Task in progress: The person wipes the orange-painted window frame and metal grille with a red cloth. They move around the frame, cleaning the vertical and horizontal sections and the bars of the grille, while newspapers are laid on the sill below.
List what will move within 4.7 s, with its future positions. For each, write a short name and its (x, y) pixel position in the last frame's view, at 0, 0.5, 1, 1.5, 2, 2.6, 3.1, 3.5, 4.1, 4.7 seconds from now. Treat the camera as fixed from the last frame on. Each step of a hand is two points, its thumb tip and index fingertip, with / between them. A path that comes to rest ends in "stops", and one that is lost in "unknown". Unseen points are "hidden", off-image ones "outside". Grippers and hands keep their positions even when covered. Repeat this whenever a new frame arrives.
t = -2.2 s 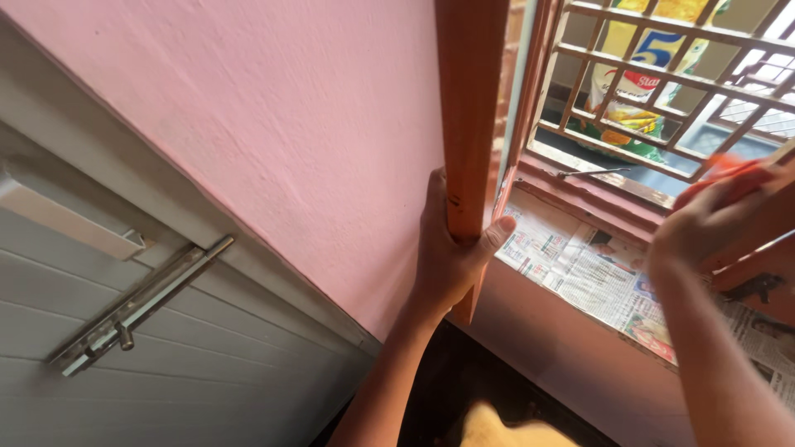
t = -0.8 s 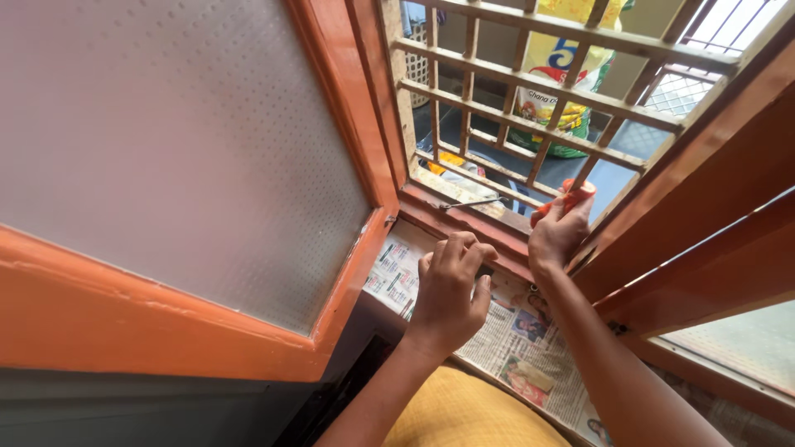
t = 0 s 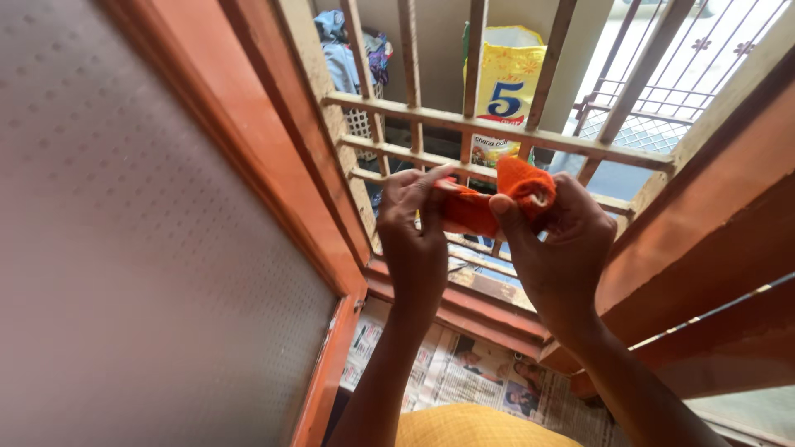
red cloth: (497, 199) (509, 124) (474, 136) (553, 145) (419, 74) (473, 170) (509, 168) (435, 133) (485, 158) (487, 170)
left hand: (430, 188)/(443, 172) (450, 116)/(446, 96) (449, 107)/(448, 80) (549, 155)/(549, 135) (445, 89)/(424, 71) (503, 167)/(479, 141) (539, 191)/(523, 153) (458, 165)/(453, 137) (484, 178)/(486, 161) (513, 213)/(510, 172)
right hand: (495, 199)/(518, 197) (552, 156)/(574, 138) (554, 169)/(556, 135) (575, 176)/(595, 138) (562, 173)/(559, 144) (558, 172)/(568, 141) (558, 175)/(564, 137) (552, 180)/(553, 139) (563, 191)/(566, 149) (536, 221)/(529, 183)

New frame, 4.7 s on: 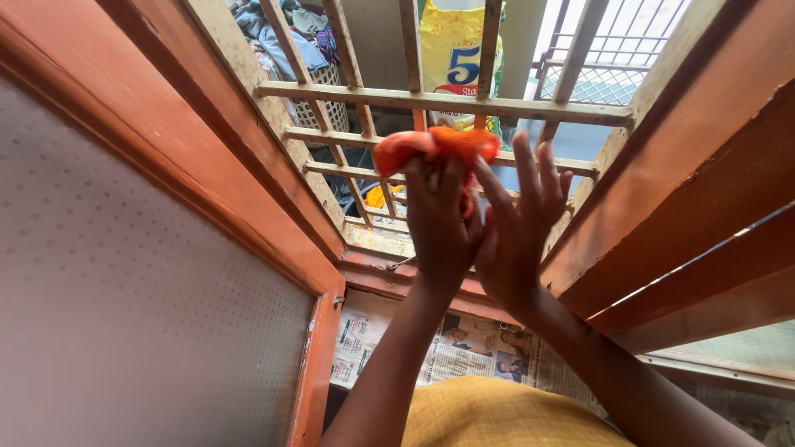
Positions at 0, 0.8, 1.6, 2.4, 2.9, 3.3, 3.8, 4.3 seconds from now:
red cloth: (435, 149) (391, 172) (318, 163) (503, 205) (529, 155) (442, 219) (471, 204) (534, 296)
orange-framed frosted glass window shutter: (733, 341) (733, 341) (733, 341) (733, 341) (733, 341) outside outside outside
left hand: (469, 190)/(458, 148) (394, 198)/(395, 164) (353, 175)/(339, 156) (536, 246)/(534, 215) (547, 196)/(552, 172) (458, 233)/(456, 205) (495, 225)/(478, 198) (541, 292)/(524, 292)
right hand: (491, 196)/(478, 158) (483, 218)/(493, 163) (476, 216)/(490, 162) (513, 222)/(518, 171) (602, 248)/(593, 226) (611, 256)/(599, 236) (670, 266)/(656, 254) (614, 307)/(610, 297)

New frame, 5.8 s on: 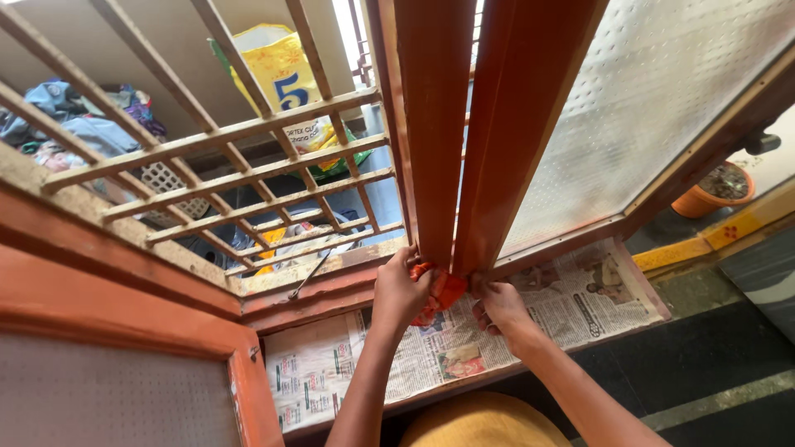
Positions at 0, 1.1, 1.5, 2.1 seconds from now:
red cloth: (435, 292) outside (634, 441) (592, 211)
orange-framed frosted glass window shutter: (615, 124) outside stops
left hand: (434, 269)/(421, 245) (545, 423)/(539, 416) (616, 437)/(612, 409) (457, 243)/(383, 204)
right hand: (474, 269)/(472, 300) outside outside (591, 227)/(598, 216)

